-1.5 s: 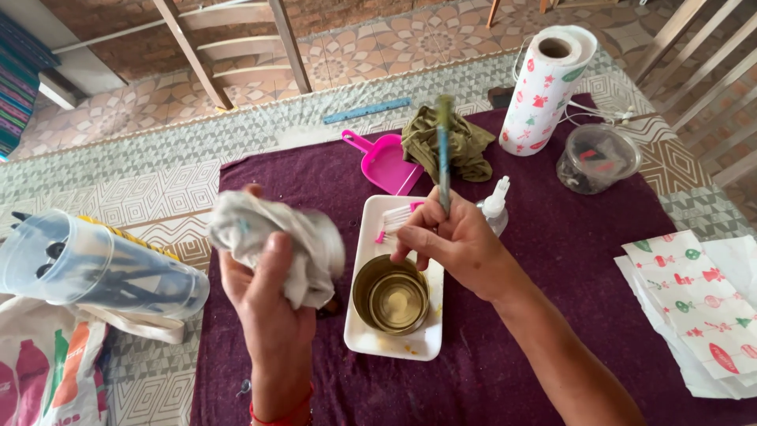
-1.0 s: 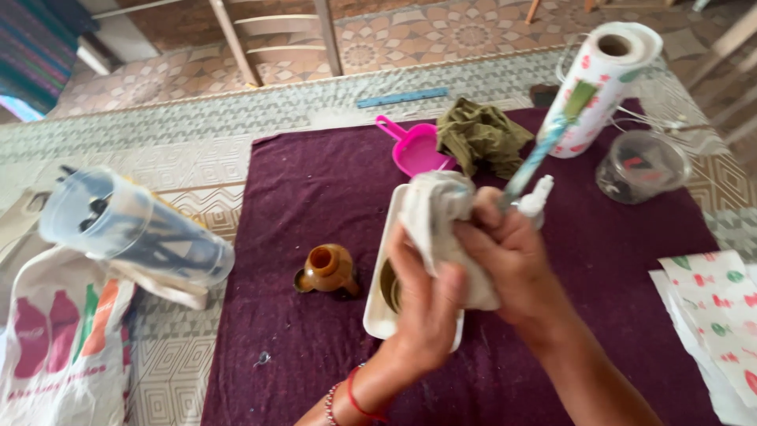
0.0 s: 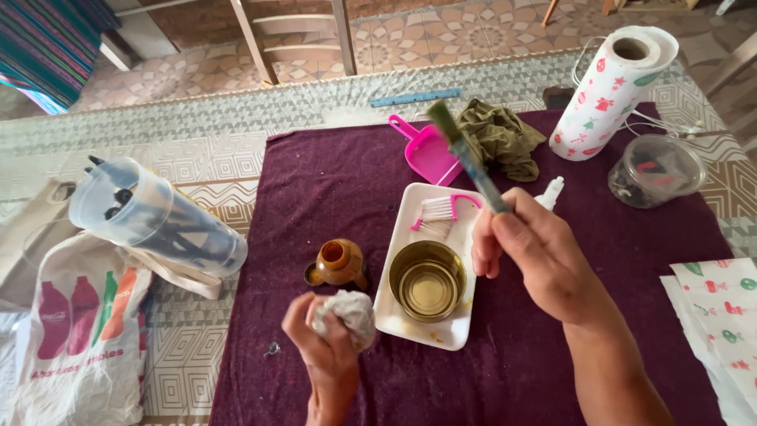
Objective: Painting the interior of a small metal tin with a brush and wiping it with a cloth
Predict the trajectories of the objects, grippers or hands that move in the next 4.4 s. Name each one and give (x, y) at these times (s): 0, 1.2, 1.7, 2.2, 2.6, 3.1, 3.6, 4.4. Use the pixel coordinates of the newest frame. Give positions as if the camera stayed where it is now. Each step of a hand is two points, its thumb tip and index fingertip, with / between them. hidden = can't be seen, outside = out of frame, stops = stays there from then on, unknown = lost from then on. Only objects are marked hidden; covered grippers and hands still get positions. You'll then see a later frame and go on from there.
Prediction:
blue-handled paintbrush: (471, 163) (492, 268) (517, 254) (534, 271) (497, 288) (530, 306) (503, 255) (531, 304)
white rag: (348, 317) (330, 329) stops
gold metal tin: (427, 282) (427, 282) (427, 282) (427, 282) (427, 282) (442, 286) (421, 244) (432, 244)
white foam tray: (428, 263) (428, 263) (428, 263) (428, 263) (428, 263) (439, 273) (424, 232) (443, 261)
small round bottle cap: (315, 275) (315, 275) (313, 308) (353, 335) stops
left hand: (329, 316)/(316, 301) (326, 291)/(294, 253) (324, 310)/(280, 283) (364, 356)/(333, 306) (374, 361)/(358, 308) (407, 354)/(399, 342) (396, 319)/(398, 305) (383, 244)/(388, 224)
right hand: (498, 219)/(486, 244) (502, 292)/(497, 283) (510, 290)/(509, 277) (504, 301)/(501, 312) (469, 322)/(492, 328) (490, 343)/(515, 342) (472, 289)/(495, 290) (490, 329)/(515, 335)

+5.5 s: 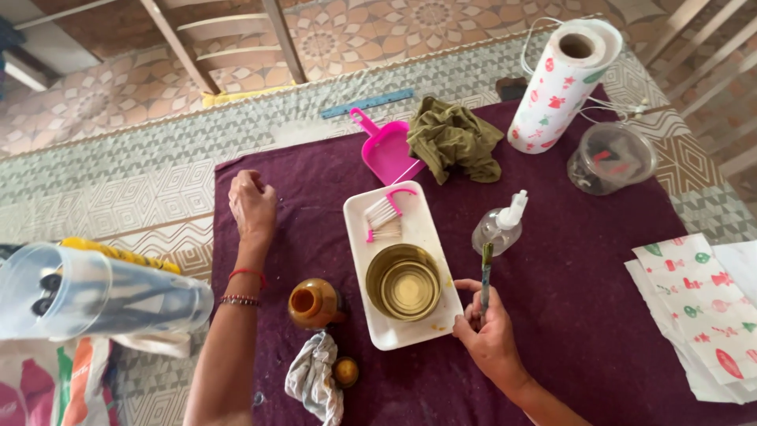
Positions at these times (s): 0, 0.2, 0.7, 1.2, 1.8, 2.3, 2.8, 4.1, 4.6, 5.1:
blue-handled paintbrush: (485, 284) (487, 285) (484, 282) (504, 304) (510, 302) (508, 306) (510, 308) (446, 314) (433, 276) (435, 275)
gold metal tin: (402, 283) (402, 283) (402, 283) (402, 283) (399, 271) (405, 279) (399, 264) stops
left hand: (263, 189)/(259, 179) (255, 191)/(251, 184) (277, 219)/(274, 211) (374, 312)/(396, 283) (399, 279)/(397, 273) (400, 292)/(411, 297) (404, 284)/(417, 280) (355, 389)/(347, 394) (359, 387)/(355, 383) (371, 327)/(377, 285)
right hand: (456, 318)/(476, 314) (457, 320)/(477, 316) (451, 314)/(466, 309) (476, 315)/(489, 321) (483, 316)/(497, 327) (484, 320)/(499, 332) (486, 321)/(504, 333) (474, 329)/(471, 316) (461, 291)/(458, 279) (464, 290)/(460, 277)

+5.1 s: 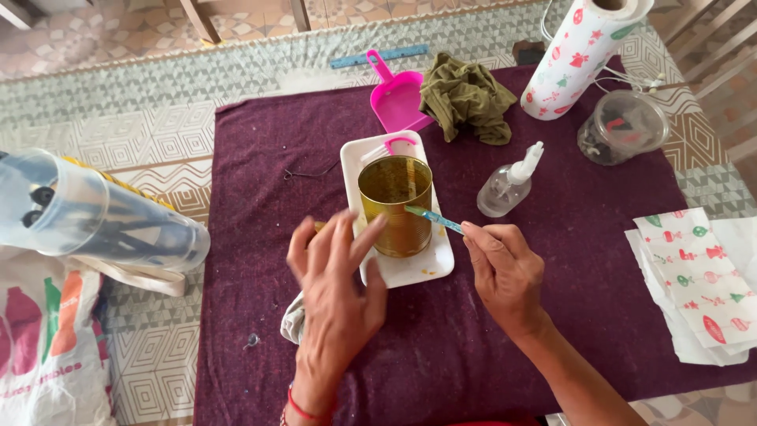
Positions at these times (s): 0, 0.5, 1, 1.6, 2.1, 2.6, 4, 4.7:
blue-handled paintbrush: (440, 220) (447, 212) (450, 223) (466, 197) (418, 228) (460, 216) (465, 217) (437, 256)
left hand: (372, 264)/(382, 220) (386, 245)/(379, 170) (369, 239)/(356, 165) (365, 243)/(354, 168) (371, 241)/(361, 168) (369, 241)/(364, 169) (368, 241)/(365, 171) (363, 239)/(361, 171)
right hand: (468, 236)/(466, 222) (474, 232)/(474, 217) (474, 239)/(461, 230) (489, 212)/(475, 204) (432, 260)/(425, 240) (480, 228)/(466, 221) (479, 233)/(470, 218) (441, 287)/(437, 273)

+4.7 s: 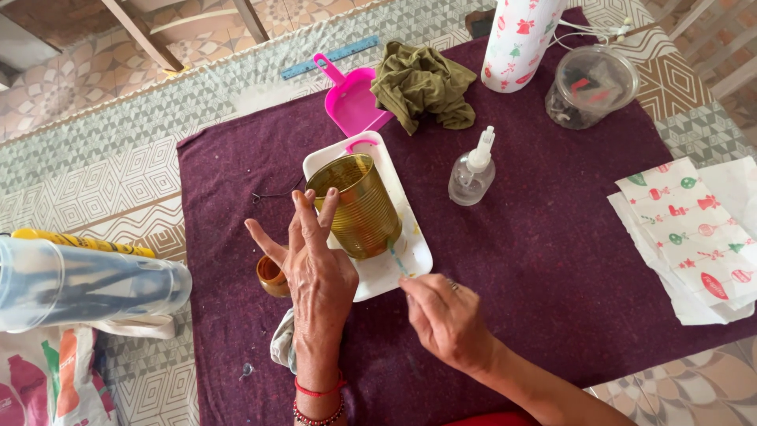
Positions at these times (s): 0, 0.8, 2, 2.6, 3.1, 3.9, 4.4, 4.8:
blue-handled paintbrush: (400, 264) (428, 245) (404, 269) (442, 219) (371, 273) (401, 239) (430, 213) (394, 239)
left hand: (324, 258)/(300, 194) (326, 258)/(302, 193) (330, 256)/(310, 192) (330, 259)/(310, 192) (331, 255)/(316, 193) stops
right hand: (408, 295)/(402, 281) (451, 250)/(438, 247) (415, 294)/(403, 273) (463, 238)/(450, 224) (392, 299)/(383, 279) (427, 271)/(413, 249) (452, 230)/(437, 219) (419, 269)/(404, 249)

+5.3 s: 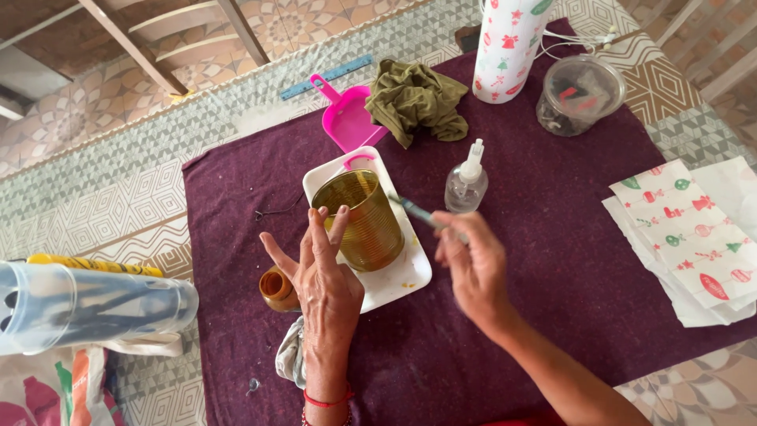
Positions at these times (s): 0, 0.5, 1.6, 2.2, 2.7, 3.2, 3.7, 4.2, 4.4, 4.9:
blue-handled paintbrush: (422, 214) (374, 258) (458, 260) (462, 262) (459, 266) stops
gold metal tin: (358, 219) (361, 219) (368, 243) (372, 249) (374, 254) (374, 254) (374, 254) (378, 253) (374, 241) (359, 239)
left hand: (329, 271)/(315, 211) (330, 267)/(314, 210) (362, 269)/(361, 247) (353, 296)/(345, 254) (367, 281)/(360, 239) (356, 243)/(384, 183) (328, 243)/(339, 174) (355, 253)/(369, 251) (353, 253)/(390, 224) (347, 220)/(349, 190)
right hand: (448, 236)/(432, 224) (404, 285)/(388, 264) (486, 283)/(474, 267) (495, 289)/(481, 274) (492, 292)/(479, 277) (488, 296)/(475, 283) stops

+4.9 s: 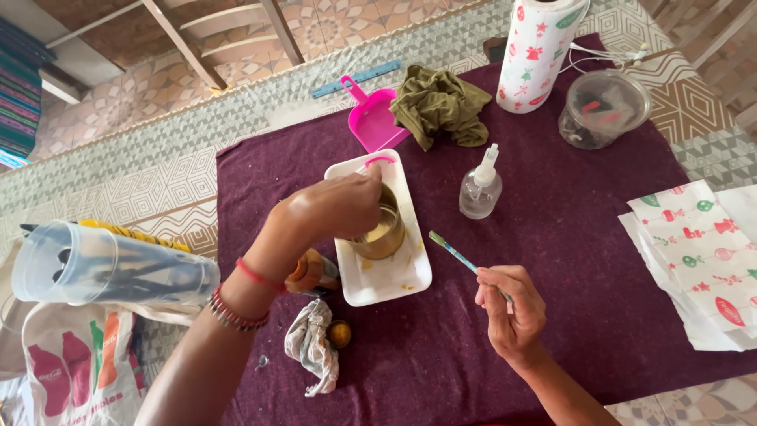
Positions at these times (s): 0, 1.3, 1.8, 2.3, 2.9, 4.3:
blue-handled paintbrush: (462, 258) (456, 266) (453, 273) (445, 275) (442, 284) (433, 236)
left hand: (364, 207)/(368, 180) (402, 172)/(385, 154) (413, 230)/(381, 164) (419, 210)/(343, 145) (413, 244)/(355, 159) (346, 252)/(344, 189)
right hand: (492, 288)/(481, 277) (485, 293)/(474, 283) (481, 296)/(472, 285) (469, 296)/(464, 287) (461, 300)/(457, 295) (445, 263)/(442, 242)

